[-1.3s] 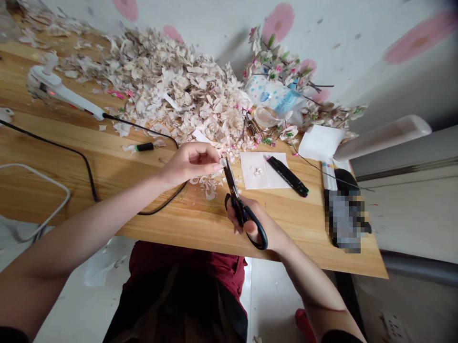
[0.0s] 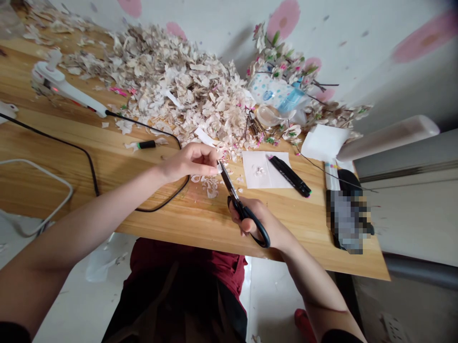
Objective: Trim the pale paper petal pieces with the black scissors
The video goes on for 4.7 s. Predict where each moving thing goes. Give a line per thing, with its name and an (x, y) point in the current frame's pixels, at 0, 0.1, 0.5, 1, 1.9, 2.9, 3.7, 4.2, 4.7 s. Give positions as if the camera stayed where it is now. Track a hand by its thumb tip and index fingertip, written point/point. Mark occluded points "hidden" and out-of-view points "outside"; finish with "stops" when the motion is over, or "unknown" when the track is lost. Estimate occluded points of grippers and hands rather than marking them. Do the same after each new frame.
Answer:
black scissors: (236, 200) (236, 200) (236, 198) (238, 195) (237, 197) (264, 176) (279, 173) (257, 207) (257, 207)
small pale paper petal: (219, 168) (219, 168) (217, 167) (221, 164) (217, 165) (233, 182) hidden hidden hidden
left hand: (220, 174)/(208, 174) (219, 174)/(208, 174) (218, 173)/(209, 173) (225, 169)/(217, 173) (218, 170)/(213, 171) (233, 179)/(226, 184) (221, 157)/(204, 168) (206, 144)/(196, 156) (216, 150)/(202, 162)
right hand: (247, 227)/(242, 222) (247, 226)/(243, 222) (245, 224)/(242, 219) (242, 217)/(243, 217) (237, 216)/(244, 218) (237, 185)/(238, 188) (262, 174)/(263, 179) (259, 215)/(253, 202) (320, 132)/(324, 126)

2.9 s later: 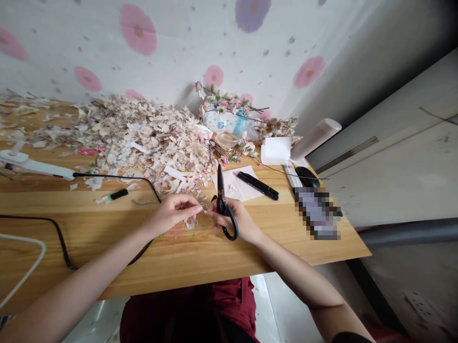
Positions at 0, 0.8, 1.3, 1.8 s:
black scissors: (222, 201) (240, 191) (231, 227) (231, 228)
left hand: (203, 208)/(201, 214) (188, 191)/(176, 205) (172, 184)/(166, 197) (182, 187)/(173, 200)
right hand: (205, 214)/(211, 215) (231, 194)/(234, 198) (240, 233)/(232, 222) (270, 145)/(271, 140)

